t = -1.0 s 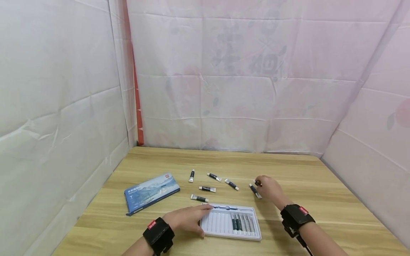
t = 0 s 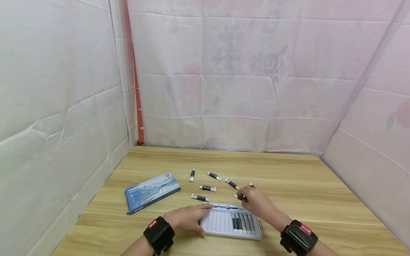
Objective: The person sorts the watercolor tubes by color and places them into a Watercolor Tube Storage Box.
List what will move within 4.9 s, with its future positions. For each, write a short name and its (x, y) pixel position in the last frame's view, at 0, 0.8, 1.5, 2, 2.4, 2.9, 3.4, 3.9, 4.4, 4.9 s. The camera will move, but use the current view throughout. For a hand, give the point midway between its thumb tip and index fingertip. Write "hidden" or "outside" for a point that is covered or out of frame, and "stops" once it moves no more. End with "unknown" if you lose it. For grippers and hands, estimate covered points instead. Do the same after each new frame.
dark watercolor tube with white cap: (242, 198) (231, 214) (232, 222) stops
dark watercolor tube with white cap: (200, 198) (200, 198) (200, 198) (200, 198) (200, 198) (200, 198) (202, 196) (226, 196) (231, 194) (228, 200)
dark watercolor tube with white cap: (208, 188) (208, 188) (208, 188) (208, 188) (208, 188) (208, 188) (208, 188) (218, 181) stops
right hand: (248, 201) (233, 218) (233, 227) (236, 229) (237, 231) (224, 209) (209, 203) (228, 202) (235, 198) (230, 206)

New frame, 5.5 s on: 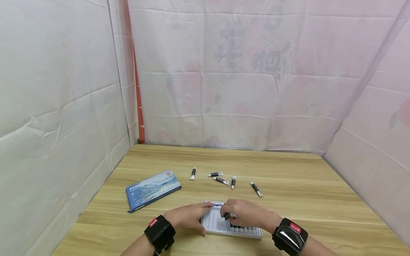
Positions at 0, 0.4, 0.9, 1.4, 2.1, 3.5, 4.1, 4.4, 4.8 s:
dark watercolor tube with white cap: (256, 189) (256, 189) (256, 189) (256, 189) (256, 189) (240, 193) (228, 206) (223, 215) (220, 221)
right hand: (232, 222) (231, 228) (233, 226) (233, 230) (252, 186) (245, 197) (230, 211) (226, 222) (225, 228)

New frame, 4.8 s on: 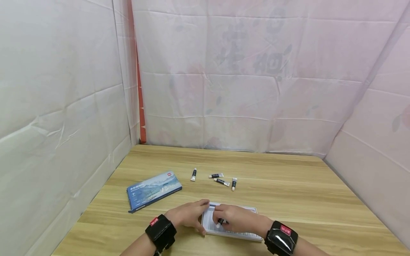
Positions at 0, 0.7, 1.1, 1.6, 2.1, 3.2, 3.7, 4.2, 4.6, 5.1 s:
dark watercolor tube with white cap: (234, 184) (234, 184) (234, 184) (234, 185) (238, 189) (229, 201) (221, 211) (216, 222) (220, 222) (220, 223)
right hand: (225, 229) (229, 231) (229, 228) (242, 188) (246, 192) (234, 205) (226, 215) (221, 227) (224, 227) (225, 230)

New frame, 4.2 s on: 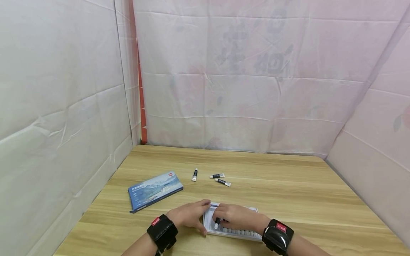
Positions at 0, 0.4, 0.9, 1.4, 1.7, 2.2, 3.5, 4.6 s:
dark watercolor tube with white cap: (223, 182) (223, 182) (223, 182) (223, 182) (221, 181) (224, 183) (218, 211) (217, 221)
right hand: (223, 226) (225, 227) (226, 230) (225, 187) (228, 183) (230, 187) (222, 217) (221, 228)

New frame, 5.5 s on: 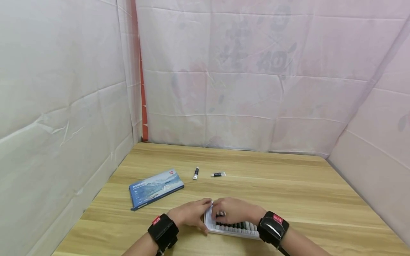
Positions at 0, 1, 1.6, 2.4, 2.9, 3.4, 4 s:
dark watercolor tube with white cap: (218, 174) (218, 177) (221, 183) (217, 208) (211, 217) (212, 221) (213, 222)
right hand: (221, 221) (223, 180) (224, 187) (220, 212) (216, 223) (217, 225) (218, 227)

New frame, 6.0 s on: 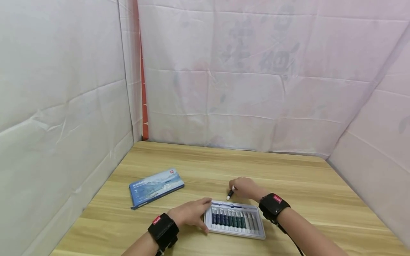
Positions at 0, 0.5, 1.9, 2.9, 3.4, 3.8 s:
dark watercolor tube with white cap: (231, 193) (228, 194) (212, 218) (213, 220) (210, 219) (210, 219)
right hand: (238, 193) (231, 200) (217, 221) (218, 224) stops

